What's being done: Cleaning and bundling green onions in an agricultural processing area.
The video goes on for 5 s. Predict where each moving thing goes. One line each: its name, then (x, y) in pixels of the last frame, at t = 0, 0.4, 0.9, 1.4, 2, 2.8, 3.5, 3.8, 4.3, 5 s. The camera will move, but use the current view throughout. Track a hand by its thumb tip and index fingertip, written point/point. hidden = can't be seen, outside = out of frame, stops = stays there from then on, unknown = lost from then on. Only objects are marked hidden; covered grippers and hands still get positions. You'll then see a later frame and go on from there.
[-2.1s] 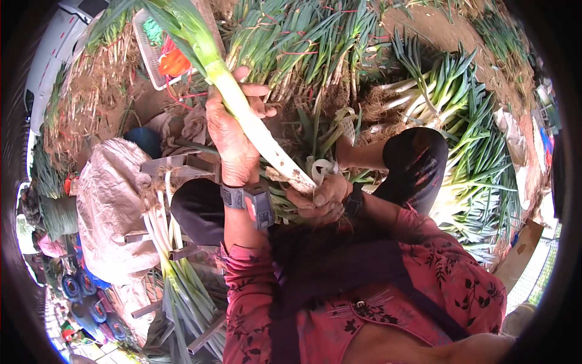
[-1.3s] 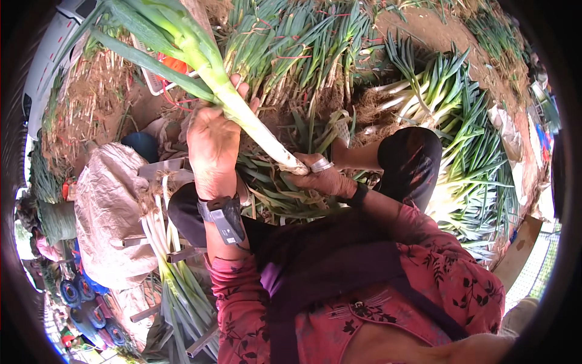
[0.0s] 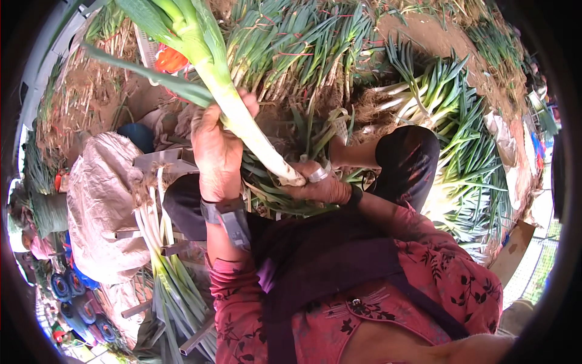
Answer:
large green onion: (227, 98) (218, 78) (210, 101) (227, 77) (189, 66) (188, 98) (167, 103) (168, 109) (154, 117) (170, 114)
long green onion leaf: (159, 76) (340, 128) hidden hidden hidden hidden hidden hidden hidden hidden
left hand: (215, 99)/(232, 86) (276, 167)/(270, 155) (219, 108)/(216, 88) (223, 90)/(220, 89) (175, 95)/(186, 76) (169, 92)/(204, 88) (167, 95)/(175, 92) (157, 105)/(167, 92) (133, 113)/(147, 107) (157, 104)/(156, 102)
right hand: (285, 190)/(276, 175) (282, 166)/(284, 149) (282, 190)/(272, 176) (279, 168)/(280, 143) (259, 161)/(250, 127) (281, 179)/(284, 178) (238, 155)/(232, 129) (236, 154)/(239, 144) (316, 194)/(310, 187) (263, 146)/(260, 136)

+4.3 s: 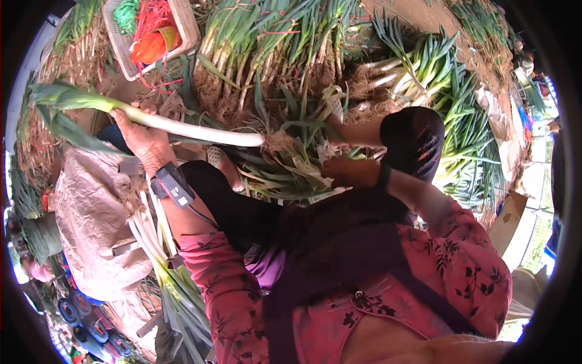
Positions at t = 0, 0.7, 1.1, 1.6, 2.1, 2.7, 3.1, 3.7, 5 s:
large green onion: (136, 115) (155, 108) (142, 116) (166, 89) (153, 119) (279, 104) (210, 105) (175, 154) (428, 9)
left hand: (112, 114)/(127, 104) (138, 99)/(137, 96) (124, 111)/(137, 107) (149, 87)/(171, 75) (122, 106)/(136, 99) (274, 85)/(282, 93) (167, 105)/(194, 90) (137, 146)/(149, 119) (224, 116)/(228, 102)
right hand: (324, 178)/(316, 172) (266, 133)/(262, 122) (279, 184)/(267, 182) (253, 157)/(256, 143) (320, 191)/(319, 185) (309, 186)/(312, 187) (301, 183)/(299, 169) (279, 222)/(278, 203) (419, 31)/(419, 30)

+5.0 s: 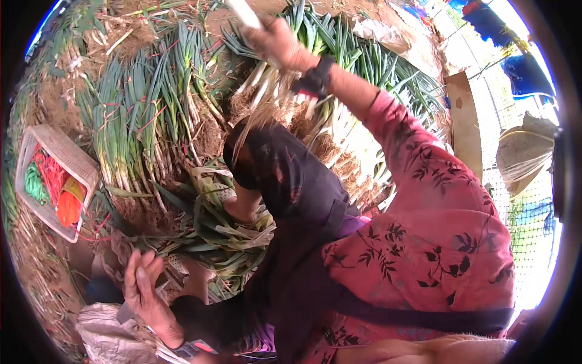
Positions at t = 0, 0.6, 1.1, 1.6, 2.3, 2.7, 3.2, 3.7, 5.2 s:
large green onion: (238, 7) (339, 81) hidden hidden hidden hidden hidden hidden hidden
pair of peeled green onions: hidden hidden hidden hidden hidden (222, 360) (213, 319) (220, 329) (214, 316)
left hand: (140, 272)/(136, 252) (156, 295)/(146, 290) (254, 343)/(244, 339) (229, 363)/outside outside outside (227, 338)/(216, 335) (224, 351)/(224, 348) (220, 328)/(206, 329)
right hand: (243, 39)/(245, 35) (319, 61)/(323, 60) (228, 183)/(208, 179) (193, 250)/(185, 263) (184, 334)/(182, 338) (183, 332)/(181, 335) (198, 305)/(196, 304) (192, 315)/(190, 315) (178, 308)/(170, 310)

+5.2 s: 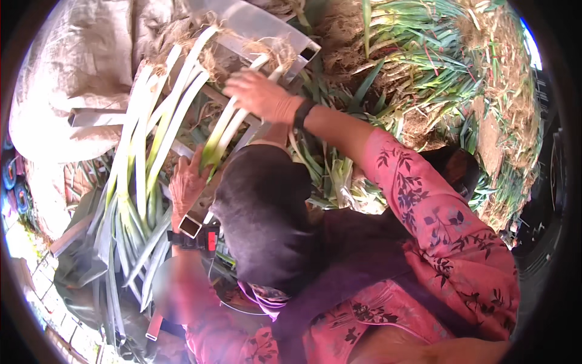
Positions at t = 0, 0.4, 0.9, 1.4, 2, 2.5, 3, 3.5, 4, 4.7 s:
pair of peeled green onions: (216, 148) (206, 164) (207, 169) (208, 161) stops
peeled green onion: hidden hidden hidden (121, 171) (200, 143) (194, 159) (194, 159) (194, 159) (194, 159) hidden
peeled green onion: hidden hidden (140, 188) (140, 188) (140, 188) (140, 188) (143, 205) (147, 195) (183, 148) (184, 164)
left hand: (209, 168)/(197, 145) (203, 197)/(177, 174) (182, 200)/(165, 187) (124, 191)/(112, 183) (194, 160)/(191, 143) (160, 198)/(163, 195) (150, 234)/(148, 236) (149, 225)/(138, 220) (181, 162)/(170, 150) (168, 189)/(163, 188)
right hand: (235, 102)/(226, 87) (241, 101)/(232, 90) (251, 106)/(241, 97) (250, 109)/(239, 98) (248, 111)/(236, 100) (236, 101)/(224, 90) (244, 100)/(231, 90) (242, 102)/(230, 92) (240, 102)/(228, 91) (234, 102)/(224, 91)

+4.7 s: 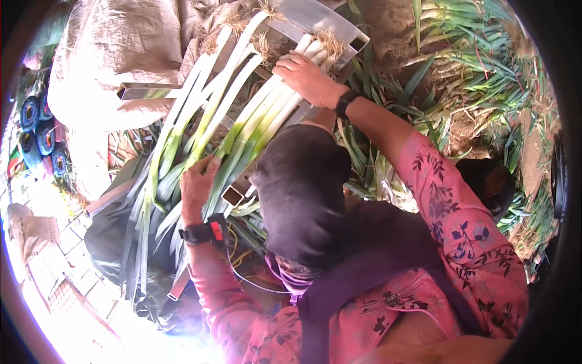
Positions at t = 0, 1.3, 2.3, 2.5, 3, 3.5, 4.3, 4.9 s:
peeled green onion: (200, 146) (18, 197) (233, 113) (228, 121) stops
peeled green onion: (199, 132) (199, 132) (199, 132) (209, 108) (200, 132) (205, 117) (62, 320) (165, 140)
left hand: (212, 159)/(207, 158) (36, 209)/(16, 205) (231, 125)/(228, 107) (229, 132)/(218, 115) (199, 151)/(197, 156) (202, 139)/(193, 127) (63, 290)/(66, 304) (157, 177)/(150, 162)
right hand: (284, 81)/(275, 70) (285, 80)/(275, 67) (274, 67)/(263, 52) (271, 70)/(263, 59) (273, 70)/(265, 62) stops

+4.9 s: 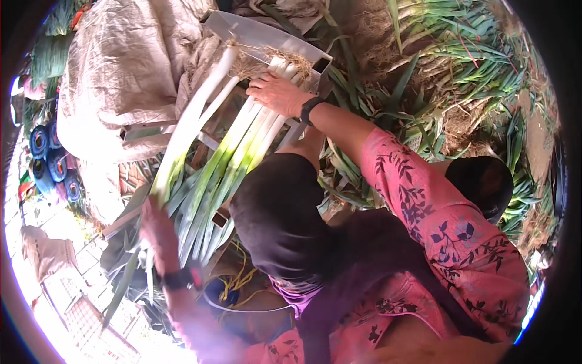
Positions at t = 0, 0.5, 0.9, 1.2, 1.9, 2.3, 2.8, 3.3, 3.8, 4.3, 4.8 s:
peeled green onion: (167, 173) (204, 149) (209, 154) (210, 161) (210, 161) (210, 161) hidden hidden hidden hidden hidden
peeled green onion: hidden hidden hidden hidden (165, 176) (167, 169) (204, 134) (194, 159) (203, 143) (203, 136) (195, 155)
left hand: (163, 208)/(155, 195) (201, 172)/(194, 153) (205, 169)/(198, 151) (164, 193)/(147, 193) (195, 192)/(195, 194) (166, 180)/(158, 170) (202, 144)/(196, 137) (197, 178)/(174, 160) (191, 174)/(187, 163) (195, 170)/(191, 159) (178, 188)/(176, 193)
right hand: (260, 100)/(251, 92) (257, 92)/(248, 84) (248, 101)/(237, 95) (256, 95)/(241, 90) (250, 99)/(239, 92) (250, 100)/(238, 94) (251, 99)/(239, 93) (251, 100)/(246, 93) (248, 100)/(238, 94) (237, 92)/(227, 85) (249, 96)/(241, 88)

